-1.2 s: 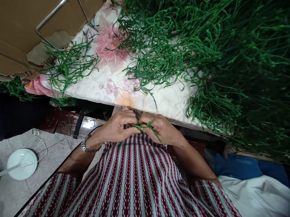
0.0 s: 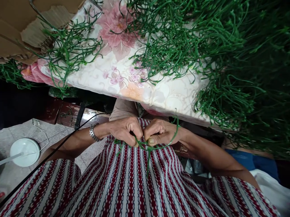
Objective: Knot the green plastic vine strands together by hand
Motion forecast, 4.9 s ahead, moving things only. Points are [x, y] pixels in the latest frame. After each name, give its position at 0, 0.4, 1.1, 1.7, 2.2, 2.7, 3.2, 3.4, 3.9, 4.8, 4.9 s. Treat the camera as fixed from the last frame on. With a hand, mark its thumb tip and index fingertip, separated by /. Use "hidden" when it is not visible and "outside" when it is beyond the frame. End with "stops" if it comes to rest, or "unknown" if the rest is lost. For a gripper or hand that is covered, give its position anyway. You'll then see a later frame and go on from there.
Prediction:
green plastic vine sprig: [144, 145] [144, 126] [146, 135] [144, 110] [145, 120] [126, 107] [141, 107] [144, 104] [141, 107] [148, 95] [154, 96]
left hand: [138, 144]/[128, 142] [142, 129]/[133, 129] [142, 133]/[130, 136] [144, 114]/[136, 119] [144, 120]/[131, 121] [135, 106]/[131, 115] [144, 108]/[138, 115] [142, 105]/[144, 109] [141, 106]/[136, 115] [146, 90]/[156, 91] [150, 88]/[162, 89]
right hand: [147, 144]/[151, 145] [146, 128]/[150, 128] [148, 137]/[153, 138] [153, 117]/[152, 120] [144, 128]/[150, 131] [156, 137]/[156, 138] [143, 114]/[142, 116] [141, 111]/[139, 106] [144, 128]/[146, 131] [162, 125]/[166, 106] [155, 117]/[158, 107]

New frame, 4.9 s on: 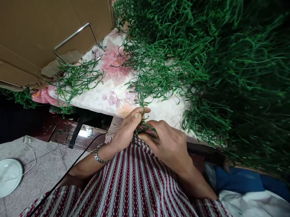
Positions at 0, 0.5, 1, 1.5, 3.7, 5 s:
green plastic vine sprig: [143, 118] [148, 124] [150, 132] [144, 123] [123, 116] [137, 111]
left hand: [139, 112]/[150, 111] [145, 125]/[148, 124] [151, 134]/[155, 125] [148, 121]/[146, 125] [121, 116]/[121, 123] [139, 107]/[136, 110]
right hand: [145, 135]/[147, 127] [152, 130]/[151, 127] [148, 134]/[148, 136] [145, 133]/[145, 136] [231, 128]/[239, 112] [144, 126]/[139, 128]

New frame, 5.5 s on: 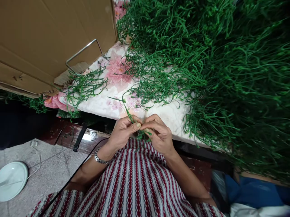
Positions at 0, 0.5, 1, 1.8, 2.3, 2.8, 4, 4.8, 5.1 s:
green plastic vine sprig: [135, 122] [127, 126] [132, 127] [134, 129] [133, 129] [134, 130] [139, 131] [137, 138] [123, 127]
left hand: [141, 123]/[141, 123] [136, 125]/[136, 124] [136, 124]/[139, 122] [137, 128]/[140, 130] [137, 130]/[140, 132] [138, 129]/[139, 131] [139, 135]/[133, 140] [135, 150]/[132, 156] [126, 123]/[127, 125]
right hand: [145, 129]/[140, 128] [147, 125]/[141, 126] [139, 129]/[138, 126] [140, 132]/[138, 126] [140, 133]/[138, 131] [140, 132]/[141, 131] [146, 135]/[141, 137] [141, 156]/[143, 162] [144, 136]/[144, 140]

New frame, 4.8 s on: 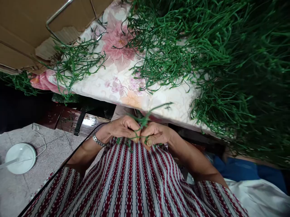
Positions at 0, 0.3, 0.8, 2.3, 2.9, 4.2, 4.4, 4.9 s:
green plastic vine sprig: [142, 124] [126, 112] [121, 113] [132, 115] [134, 116] [129, 122] [133, 124] [136, 120]
left hand: [140, 137]/[136, 142] [129, 108]/[131, 110] [131, 112]/[136, 110] [129, 115]/[132, 116] [131, 118]/[130, 122] [127, 128]/[116, 131] [129, 130]/[119, 133] [132, 122]/[124, 127]
right hand: [147, 143]/[147, 147] [149, 121]/[148, 126] [162, 98]/[154, 98] [133, 119]/[130, 116] [131, 121]/[132, 119] [158, 128]/[156, 128] [147, 120]/[142, 121] [137, 125]/[131, 114]

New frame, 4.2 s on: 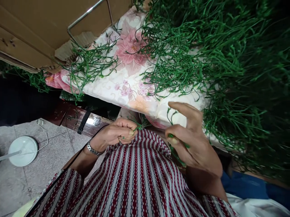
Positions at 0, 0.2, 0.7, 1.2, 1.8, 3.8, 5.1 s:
green plastic vine sprig: [137, 128] [142, 130] [145, 126] [143, 127] [145, 128] [156, 132] hidden
left hand: [136, 133]/[123, 135] [137, 136]/[126, 138] [141, 127]/[131, 132] [136, 120]/[140, 126] [142, 128]/[144, 131] [137, 125]/[139, 123] unknown
right hand: [168, 137]/[165, 137] [156, 127]/[151, 127] [146, 131]/[140, 119] [146, 128]/[144, 124] [143, 131]/[141, 125] [148, 139]/[149, 124] [246, 113]/outside

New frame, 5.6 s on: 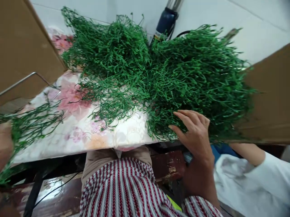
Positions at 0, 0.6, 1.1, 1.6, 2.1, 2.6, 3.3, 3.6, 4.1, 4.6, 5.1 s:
loose tangle of green plastic vines: [111, 101] [111, 101] [111, 101] [111, 101] [111, 106] [103, 112] [110, 113] [115, 110] [113, 110] [114, 109] [99, 106]
thick bunch of green plastic vines: [125, 43] [125, 43] [125, 43] [125, 43] [125, 43] [125, 43] [125, 43] [125, 43] [123, 44] outside [113, 76]
right hand: [172, 124]/[174, 113] [169, 122]/[167, 124] [156, 134]/[154, 126] [156, 125]/[153, 120] [134, 136]/[128, 132] [111, 117]/[111, 118] [95, 93]/[94, 93] [104, 49]/[96, 16] [112, 37]/[114, 34] outside [106, 122]/[104, 122]

